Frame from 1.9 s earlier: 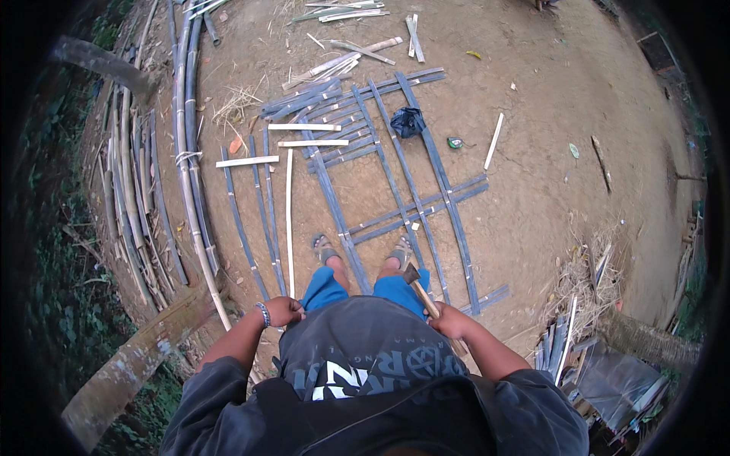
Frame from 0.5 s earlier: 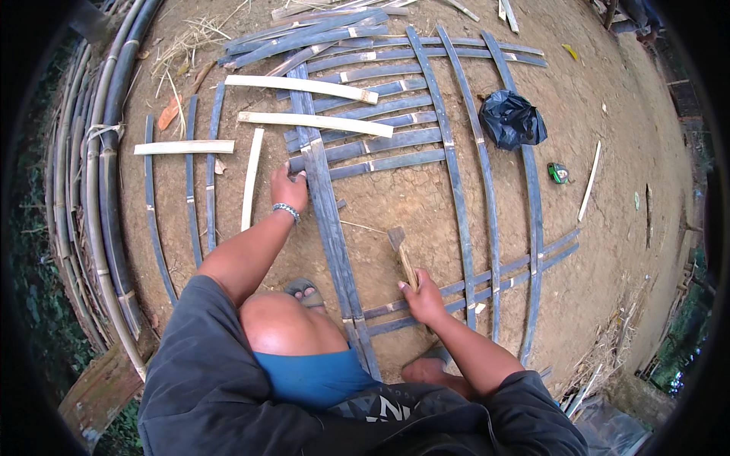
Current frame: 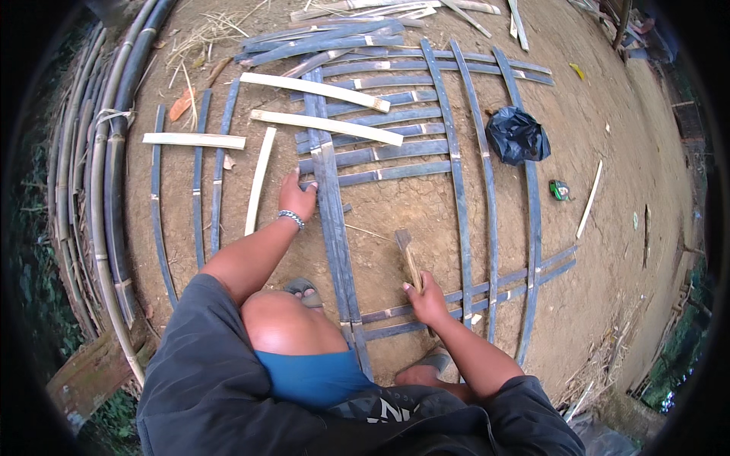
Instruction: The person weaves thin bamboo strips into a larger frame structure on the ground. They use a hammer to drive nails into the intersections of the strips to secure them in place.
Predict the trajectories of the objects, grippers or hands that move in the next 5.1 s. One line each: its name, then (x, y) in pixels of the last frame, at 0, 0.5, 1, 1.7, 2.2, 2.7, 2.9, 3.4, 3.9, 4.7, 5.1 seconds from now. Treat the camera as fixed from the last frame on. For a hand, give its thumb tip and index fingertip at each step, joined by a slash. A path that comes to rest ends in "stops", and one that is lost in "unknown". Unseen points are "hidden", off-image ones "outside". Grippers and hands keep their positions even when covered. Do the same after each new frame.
wooden-handled hatchet hammer: (411, 264) (440, 252) (488, 229) (503, 248) (503, 245) (509, 270) (506, 238) stops
dark green-grey bamboo slat: (322, 41) (322, 41) (322, 41) (322, 41) (322, 41) (322, 41) (322, 41) (322, 41) (326, 47) (330, 69) (317, 55)
left hand: (312, 183)/(297, 169) (310, 170)/(293, 157) (307, 170)/(298, 155) (303, 170)/(298, 159) (306, 178)/(298, 165) (307, 187)/(297, 173) (308, 172)/(300, 157) (306, 154)/(300, 137) (333, 68)/(325, 33) (324, 80)/(333, 61) (310, 66)/(318, 45)
right hand: (406, 286)/(418, 275) (439, 273)/(453, 261) (477, 247)/(492, 242) (495, 262)/(509, 259) (498, 261)/(510, 255) (486, 244)/(508, 230) (439, 223)/(453, 195) (403, 139)/(407, 117) (400, 148)/(405, 124) stops

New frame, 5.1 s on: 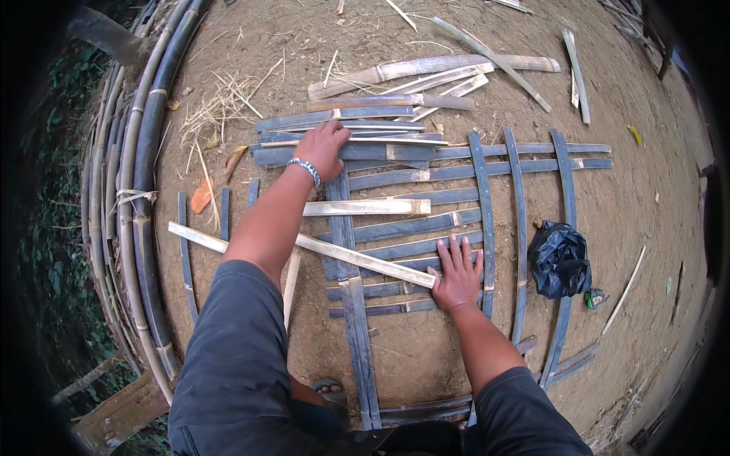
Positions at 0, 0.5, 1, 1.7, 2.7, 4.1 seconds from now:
short pale bamboo strip: (348, 207) (348, 204) (353, 199) (342, 188) stops
short dark bamboo slat: hidden hidden hidden (283, 307) (346, 397) (409, 351)
dark green-grey bamboo slat: (344, 150) (353, 144) (358, 142) (299, 364) (216, 390) (254, 397)
left hand: (337, 162)/(345, 135) (335, 158)/(345, 134) (338, 149)/(346, 131) (307, 369)/(309, 319) (232, 387)/(210, 370) (275, 403)/(259, 391)

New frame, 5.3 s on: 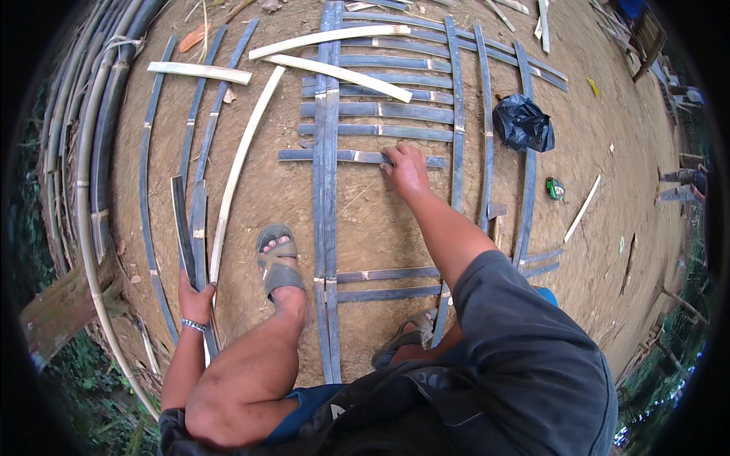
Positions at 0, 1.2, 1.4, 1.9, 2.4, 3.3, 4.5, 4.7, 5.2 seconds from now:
short dark bamboo slat: hidden hidden hidden (260, 229) (318, 234) (368, 195) (392, 186) (399, 221) (396, 205)
dark green-grey bamboo slat: (189, 260) (199, 253) (199, 251) (229, 216) (207, 223) (204, 231) (210, 231) (213, 234) (219, 230)
left hand: (212, 284)/(195, 265) (222, 281)/(204, 260) (224, 281)/(205, 261) (253, 262)/(240, 226) (232, 257)/(220, 230) (228, 261)/(217, 238) (232, 264)/(221, 243) (233, 265)/(222, 245) (238, 265)/(226, 240)
right hand: (384, 167)/(384, 152) (407, 161)/(405, 147) (406, 160)/(405, 142) (256, 252)/(254, 249) (333, 221)/(329, 220) (386, 198)/(394, 184) (397, 194)/(391, 179) (407, 224)/(394, 214) (397, 211)/(385, 198)

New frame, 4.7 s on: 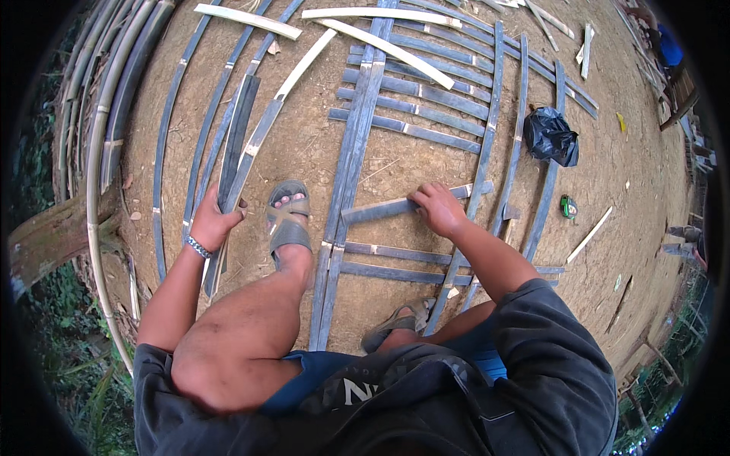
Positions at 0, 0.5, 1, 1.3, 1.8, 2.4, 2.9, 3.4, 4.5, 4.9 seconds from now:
short dark bamboo slat: (417, 202) (417, 186) (395, 151) (399, 149) stops
worn brownish bamboo slat: hidden hidden hidden hidden hidden hidden (265, 167) (302, 193) (376, 205) (379, 199)
dark green-grey bamboo slat: (228, 177) (236, 173) (227, 190) (226, 186) (225, 184) (227, 185) (242, 183) (256, 173) (280, 171) (288, 172)
left hand: (242, 212)/(235, 190) (248, 212)/(241, 186) (241, 225)/(234, 203) (238, 225)/(231, 203) (235, 223)/(229, 197) (239, 223)/(232, 203) (258, 227)/(251, 195) (261, 213)/(271, 189) (285, 209)/(286, 185) (300, 211)/(296, 186)
right hand: (423, 207)/(412, 195) (416, 192)/(406, 178) (392, 159)/(391, 138) (404, 159)/(403, 143) (412, 159)/(408, 143) (413, 160)/(407, 146) (336, 185)/(343, 163) (314, 188)/(310, 186) (400, 203)/(397, 200) (400, 201)/(398, 202)

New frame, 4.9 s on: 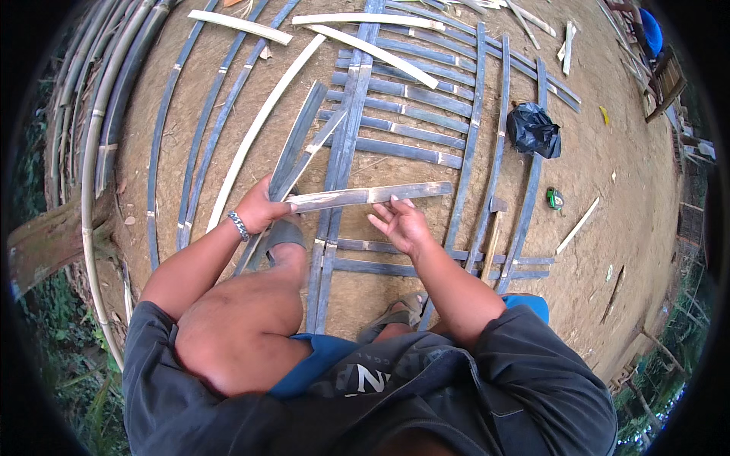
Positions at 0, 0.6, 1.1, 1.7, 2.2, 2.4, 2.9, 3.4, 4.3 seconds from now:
worn brownish bamboo slat: (370, 195) (425, 200) (380, 176) (383, 172) stops
short dark bamboo slat: hidden hidden hidden hidden hidden (267, 180) (291, 177) (328, 225) (371, 191)
dark green-grey bamboo slat: (282, 171) (274, 157) (240, 170) (229, 173) (238, 173) (256, 160) (268, 161) (302, 184) (245, 158)
left hand: (294, 208)/(290, 185) (289, 187)/(284, 165) (254, 200)/(248, 184) (245, 203)/(239, 187) (257, 207)/(248, 184) (276, 204)/(262, 172) (281, 192)/(278, 175) (286, 204)/(288, 198) (251, 179)/(251, 173)
right hand: (390, 197)/(388, 198) (438, 217)/(433, 196) (387, 188)/(380, 168) (408, 181)/(403, 168) (409, 179)/(404, 161) (342, 188)/(346, 167) (312, 171)/(314, 168) (366, 228)/(353, 212) (397, 204)/(392, 187)

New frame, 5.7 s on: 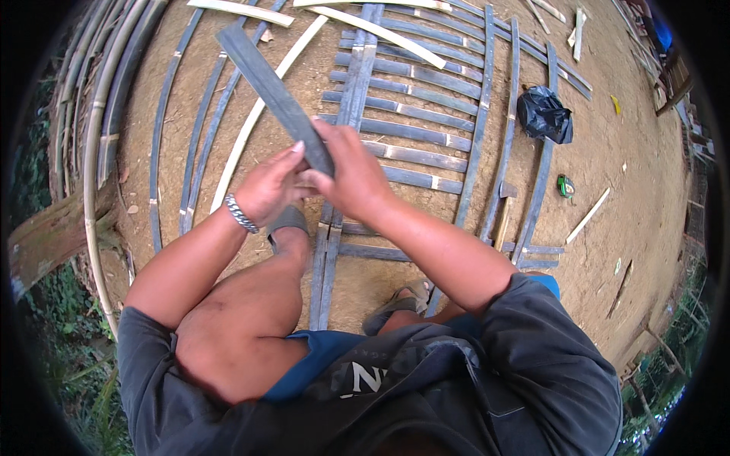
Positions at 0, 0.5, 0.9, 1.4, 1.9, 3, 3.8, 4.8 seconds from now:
dark green-grey bamboo slat: (306, 137) (337, 149) (350, 156) (459, 211) (386, 196) stops
left hand: (299, 145)/(321, 146) (307, 128)/(315, 138) (309, 127)/(318, 140) (259, 157)/(263, 158) (259, 175)/(261, 174) (260, 172)/(261, 170) (285, 272)/(277, 269) (300, 270)/(290, 267)
right hand: (313, 175)/(320, 127) (372, 172)/(367, 147) (380, 172)/(373, 147) (474, 226)/(465, 203) (405, 204)/(392, 189) (412, 208)/(403, 195) (398, 247)/(380, 232) (402, 217)/(399, 194)

